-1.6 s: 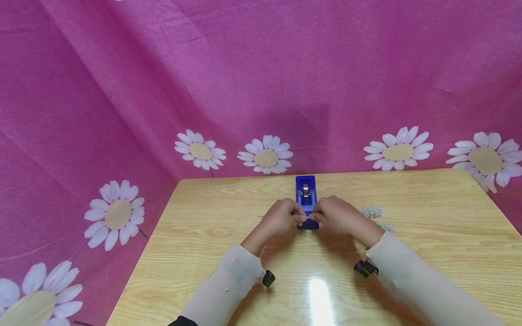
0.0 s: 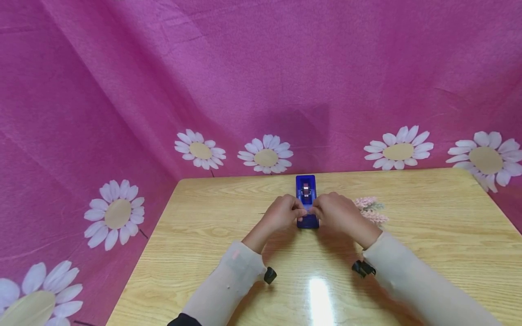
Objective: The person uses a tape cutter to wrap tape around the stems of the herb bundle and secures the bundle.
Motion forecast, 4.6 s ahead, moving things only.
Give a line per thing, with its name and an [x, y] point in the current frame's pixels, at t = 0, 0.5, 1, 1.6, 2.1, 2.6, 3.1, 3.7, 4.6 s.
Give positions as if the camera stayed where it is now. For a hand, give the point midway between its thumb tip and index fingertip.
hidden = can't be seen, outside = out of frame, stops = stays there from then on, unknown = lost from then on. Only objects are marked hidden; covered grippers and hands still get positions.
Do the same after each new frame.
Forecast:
pink and green herb bundle: [364, 211] [364, 210] [363, 213] [365, 215] [365, 218] [364, 217] [358, 215] [358, 215] [353, 229]
left hand: [306, 211] [307, 211] [307, 213] [306, 214] [306, 216] [307, 219] [307, 219] [306, 218] [307, 224]
right hand: [314, 212] [314, 212] [314, 215] [312, 215] [313, 212] [310, 189] stops

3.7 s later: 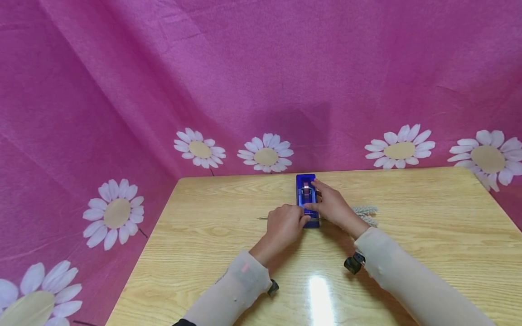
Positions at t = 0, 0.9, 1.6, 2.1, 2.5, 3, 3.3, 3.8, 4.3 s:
pink and green herb bundle: [359, 215] [354, 229] [343, 234] [327, 235] [311, 235] [290, 236] [276, 233] [261, 212] [265, 190]
left hand: [307, 218] [307, 223] [306, 225] [291, 230] [276, 232] [254, 237] [244, 236] [237, 226] [256, 214]

